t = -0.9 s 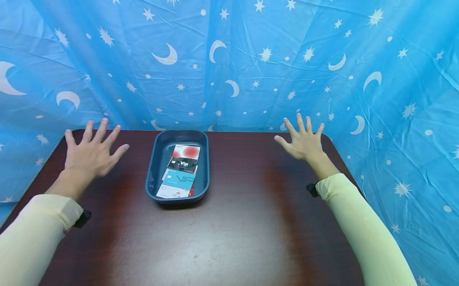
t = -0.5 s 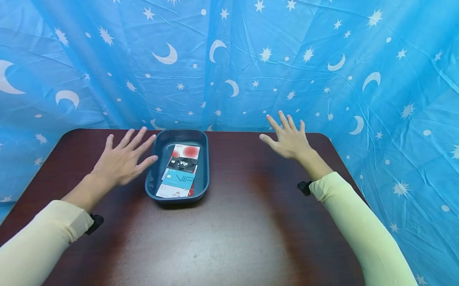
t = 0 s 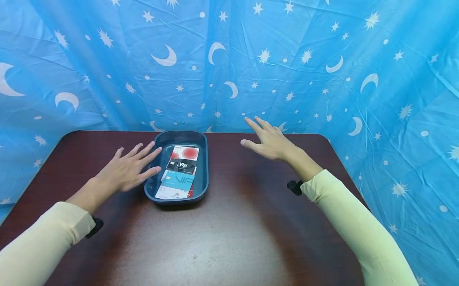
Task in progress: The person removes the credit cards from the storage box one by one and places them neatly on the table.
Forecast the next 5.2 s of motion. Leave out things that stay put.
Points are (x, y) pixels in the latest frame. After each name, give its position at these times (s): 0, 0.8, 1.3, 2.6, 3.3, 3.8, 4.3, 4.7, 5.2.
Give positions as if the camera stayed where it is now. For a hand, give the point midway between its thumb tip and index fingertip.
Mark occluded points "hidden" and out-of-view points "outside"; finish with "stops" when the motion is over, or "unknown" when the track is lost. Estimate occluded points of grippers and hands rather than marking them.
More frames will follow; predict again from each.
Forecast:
black VIP card: (181, 166) (181, 166) (181, 166) (181, 166) (180, 166) (176, 165) (173, 165) stops
right hand: (238, 129) (202, 131) (189, 138) (180, 148) (178, 148) (175, 148) (171, 148) (172, 147) (174, 145)

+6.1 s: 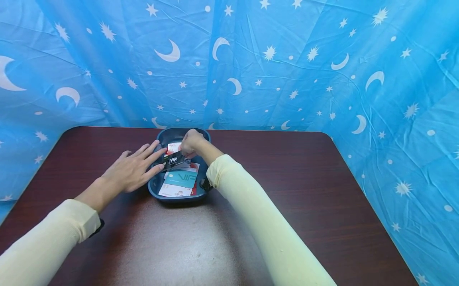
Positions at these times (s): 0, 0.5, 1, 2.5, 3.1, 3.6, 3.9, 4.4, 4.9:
black VIP card: (174, 160) (182, 149) (199, 134) (241, 145) (242, 149) stops
right hand: (176, 150) (185, 139) (202, 124) (245, 137) (246, 143) (246, 144) (247, 143) (246, 137) (229, 126)

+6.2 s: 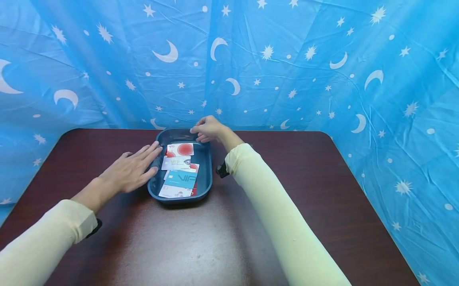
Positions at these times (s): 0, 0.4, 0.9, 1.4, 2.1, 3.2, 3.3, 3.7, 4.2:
white card with red circles: (180, 150) (180, 150) (180, 150) (180, 150) (178, 152) (176, 152) (176, 152) (182, 148) (190, 139)
right hand: (187, 130) (181, 137) (180, 140) (179, 140) (178, 139) (179, 144) (179, 144) (184, 140) (192, 131)

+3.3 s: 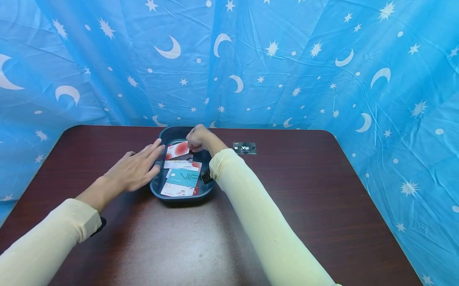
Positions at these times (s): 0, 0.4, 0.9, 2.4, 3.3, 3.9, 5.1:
white card with red circles: (178, 149) (185, 146) (192, 137) (252, 128) (271, 140) (270, 146) (268, 149)
right hand: (181, 141) (187, 138) (195, 128) (258, 121) (277, 134) (275, 141) (271, 143)

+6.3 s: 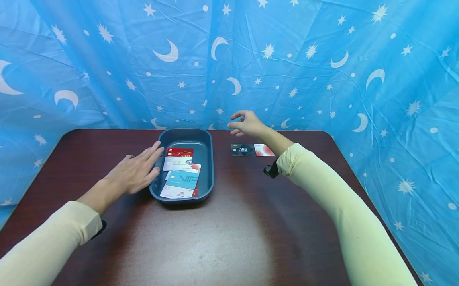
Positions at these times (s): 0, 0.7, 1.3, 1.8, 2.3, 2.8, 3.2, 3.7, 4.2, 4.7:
white card with gray pattern: (178, 163) (178, 163) (178, 163) (178, 163) (177, 163) (176, 162) (176, 161) (175, 162) (179, 157) (194, 149)
right hand: (224, 122) (195, 135) (184, 140) (178, 150) (178, 149) (179, 146) (179, 147) (175, 149) (179, 147) (195, 139)

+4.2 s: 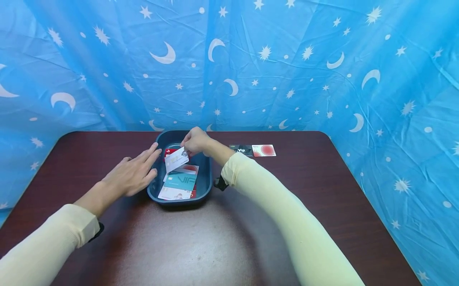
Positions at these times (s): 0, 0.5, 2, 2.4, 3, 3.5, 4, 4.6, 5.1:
white card with gray pattern: (176, 159) (192, 150) (239, 154) (242, 159) (245, 162) stops
right hand: (177, 148) (193, 140) (242, 145) (245, 150) (248, 156) (248, 155) (249, 154) (244, 151) (219, 138)

